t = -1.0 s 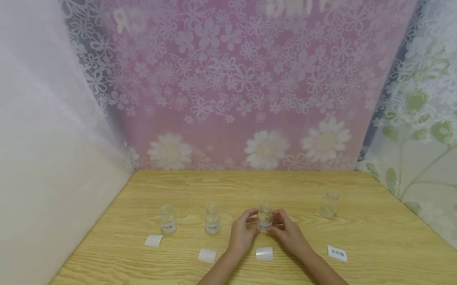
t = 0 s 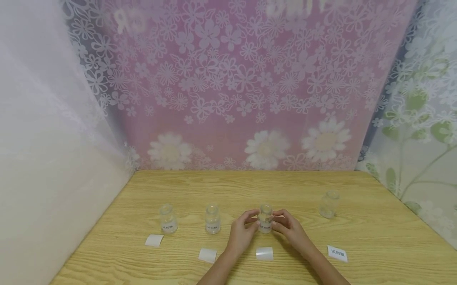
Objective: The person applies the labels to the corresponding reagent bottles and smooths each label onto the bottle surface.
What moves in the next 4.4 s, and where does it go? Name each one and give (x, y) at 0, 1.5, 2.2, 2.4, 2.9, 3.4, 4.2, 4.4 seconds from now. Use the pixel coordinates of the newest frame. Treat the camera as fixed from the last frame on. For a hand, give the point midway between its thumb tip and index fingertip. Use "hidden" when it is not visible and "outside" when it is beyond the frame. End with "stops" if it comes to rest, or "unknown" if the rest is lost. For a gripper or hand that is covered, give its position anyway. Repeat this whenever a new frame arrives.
small clear glass bottle: (329, 205) (330, 205) (324, 209) (322, 211) (316, 217) (315, 221) stops
left hand: (264, 216) (328, 200) (327, 209) (323, 210) (319, 214) (317, 217) (317, 224) (326, 237)
right hand: (276, 218) (344, 198) (335, 204) (333, 207) (328, 213) (326, 216) (332, 221) (338, 232)

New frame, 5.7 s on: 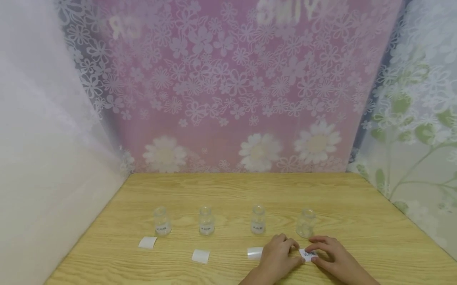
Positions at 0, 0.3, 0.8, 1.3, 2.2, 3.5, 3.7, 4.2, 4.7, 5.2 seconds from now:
white printed sticker label: (308, 255) (309, 254) (310, 253) (311, 254) (314, 251) (311, 249) (311, 248) (311, 245) (309, 242) (310, 238)
left hand: (306, 253) (308, 253) (310, 252) (312, 253) (312, 247) (316, 248) (316, 247) (314, 245) (308, 240) (304, 235)
right hand: (312, 254) (313, 251) (315, 251) (315, 252) (320, 245) (317, 247) (316, 247) (319, 245) (320, 241) (323, 239)

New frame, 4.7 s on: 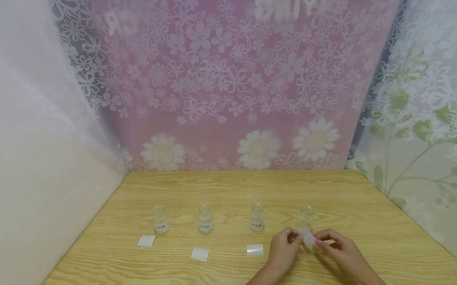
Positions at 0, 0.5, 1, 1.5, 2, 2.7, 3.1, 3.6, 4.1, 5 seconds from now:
white printed sticker label: (308, 238) (309, 235) (313, 233) (319, 227) (322, 225) (322, 226) (322, 225) (316, 230) (311, 235) (314, 238)
white label backing paper: (303, 233) (301, 232) (301, 232) (302, 230) (313, 256) (307, 254) stops
left hand: (307, 236) (303, 232) (298, 228) (297, 228) (308, 246) (301, 245) (301, 244) (310, 239) (316, 239) (317, 238)
right hand: (319, 238) (322, 235) (325, 232) (332, 227) (334, 226) (334, 227) (333, 227) (328, 230) (322, 236) (322, 233)

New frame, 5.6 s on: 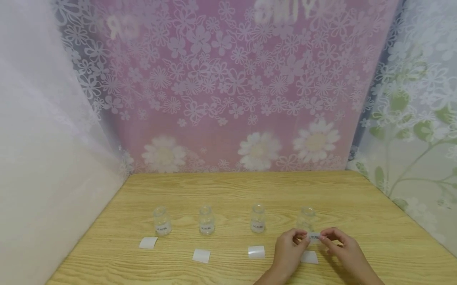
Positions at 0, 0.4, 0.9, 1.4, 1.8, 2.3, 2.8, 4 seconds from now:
white printed sticker label: (314, 237) (314, 235) (313, 232) (311, 230) (310, 229) (308, 228) stops
left hand: (312, 234) (311, 234) (310, 231) (308, 229) (308, 227) (307, 226) (306, 223) (305, 218)
right hand: (324, 233) (324, 232) (322, 231) (320, 228) (319, 228) (319, 228) (319, 224) (319, 223)

